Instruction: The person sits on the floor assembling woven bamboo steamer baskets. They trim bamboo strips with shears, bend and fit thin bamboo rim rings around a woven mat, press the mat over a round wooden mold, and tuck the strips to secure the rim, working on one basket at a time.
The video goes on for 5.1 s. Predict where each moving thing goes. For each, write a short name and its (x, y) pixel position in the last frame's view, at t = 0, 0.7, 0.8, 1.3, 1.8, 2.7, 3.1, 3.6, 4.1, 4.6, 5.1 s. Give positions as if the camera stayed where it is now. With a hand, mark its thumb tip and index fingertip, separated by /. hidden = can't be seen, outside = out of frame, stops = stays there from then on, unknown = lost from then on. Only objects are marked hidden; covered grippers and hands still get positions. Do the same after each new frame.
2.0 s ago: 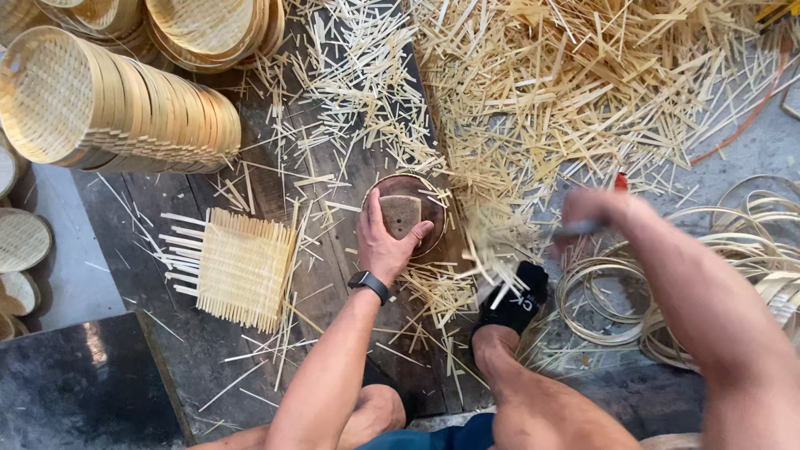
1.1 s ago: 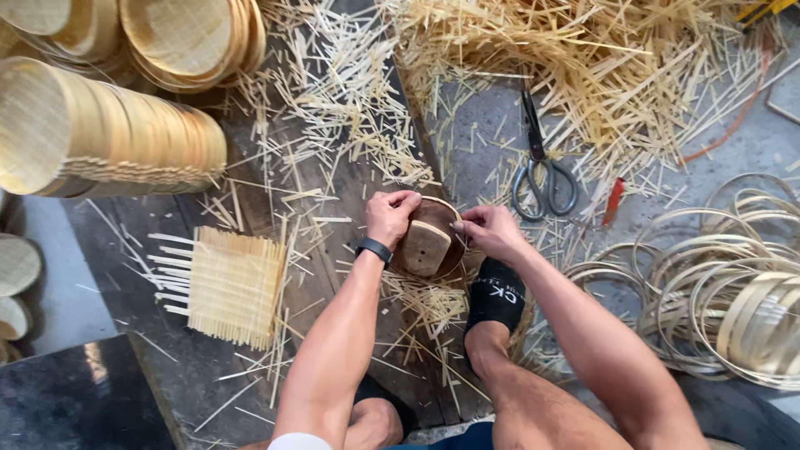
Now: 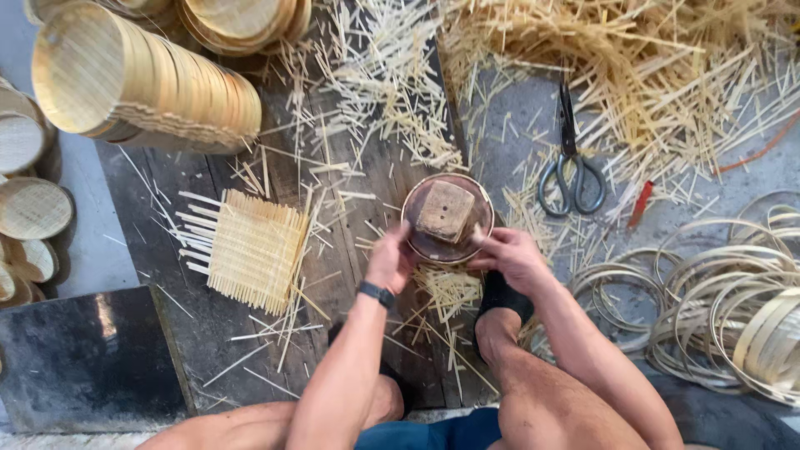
round wooden mold: (446, 215) (451, 214) (456, 209) (454, 210) (495, 238) (477, 246) (481, 246) (444, 213) (426, 196) (425, 196) hidden
round woven bamboo basket: (448, 220) (428, 190) (429, 189) (429, 186) (394, 202) (15, 33) (18, 37) (19, 63) stops
square woven bamboo mat: (254, 250) (254, 250) (254, 250) (254, 250) (254, 250) (254, 250) (254, 250) (254, 250) (254, 250) (201, 228) (409, 201)
left hand: (406, 229)/(415, 228) (422, 207)/(416, 185) (426, 209)/(411, 181) (420, 197)/(423, 178) (371, 172)/(362, 171) (102, 76)/(103, 66) (121, 90)/(123, 83) (412, 200)/(411, 185) (299, 226)/(264, 200) (231, 222)/(226, 225) (417, 255)/(403, 226)
right hand: (479, 232)/(474, 234) (470, 220)/(479, 189) (456, 216)/(468, 192) (456, 211)/(458, 201) (526, 238)/(495, 230) (502, 246)/(480, 234) (508, 244)/(487, 233) (488, 199)/(464, 203) (471, 204)/(465, 209) (491, 200)/(477, 205) (463, 206)/(463, 192)

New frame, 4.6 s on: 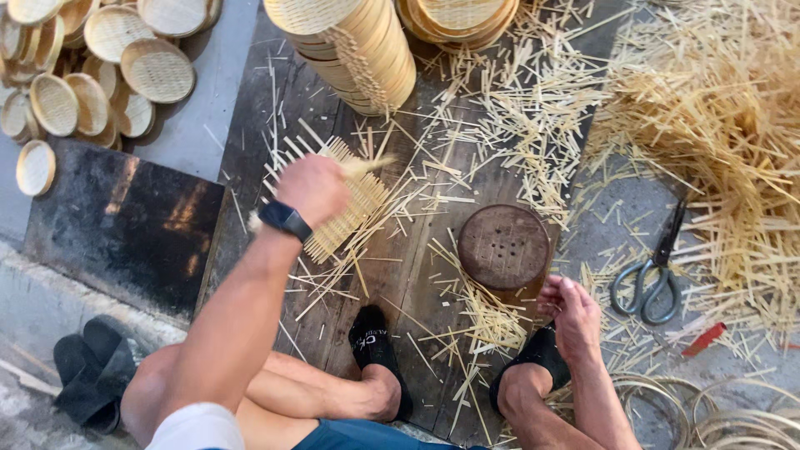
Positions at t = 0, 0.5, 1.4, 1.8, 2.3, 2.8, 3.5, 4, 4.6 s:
square woven bamboo mat: (331, 181) (512, 248) (505, 268) (511, 260) stops
thin bamboo rim ring: hidden hidden (638, 444) (711, 341) (792, 380) (679, 252) (542, 384) (524, 262) (505, 259)
coiled bamboo rim rings: hidden hidden outside (713, 347) (747, 362) stops
left hand: (343, 186)/(335, 186) (493, 297)/(495, 266) (433, 250)/(408, 218) (401, 223)/(375, 198) (464, 237)/(452, 209) (575, 255)/(587, 255) (489, 204)/(492, 288) (448, 193)/(461, 211) (461, 190)/(462, 215)
right hand: (566, 281)/(548, 279) (543, 274)/(545, 262) (631, 402)/(650, 377) (751, 376)/(765, 381) outside (648, 403)/(731, 347) (511, 302)/(509, 289) (639, 245)/(588, 255) (586, 261)/(568, 254)

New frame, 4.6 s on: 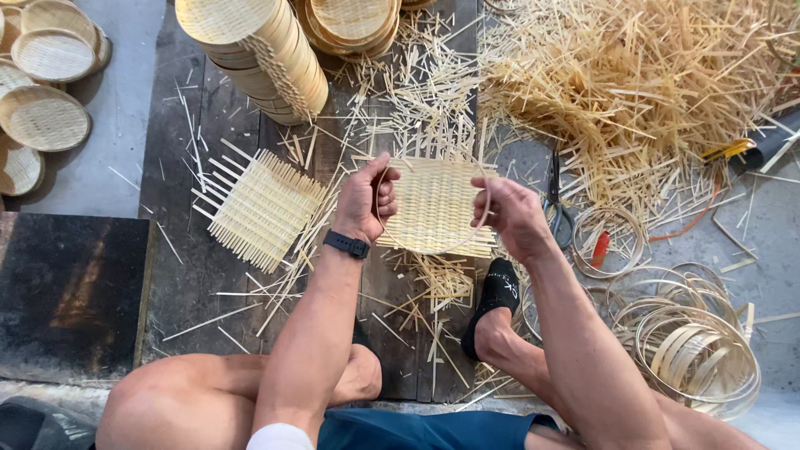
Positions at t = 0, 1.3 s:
left hand: (384, 156)/(390, 175) (396, 212)/(392, 209)
right hand: (488, 186)/(476, 188) (470, 214)/(474, 206)

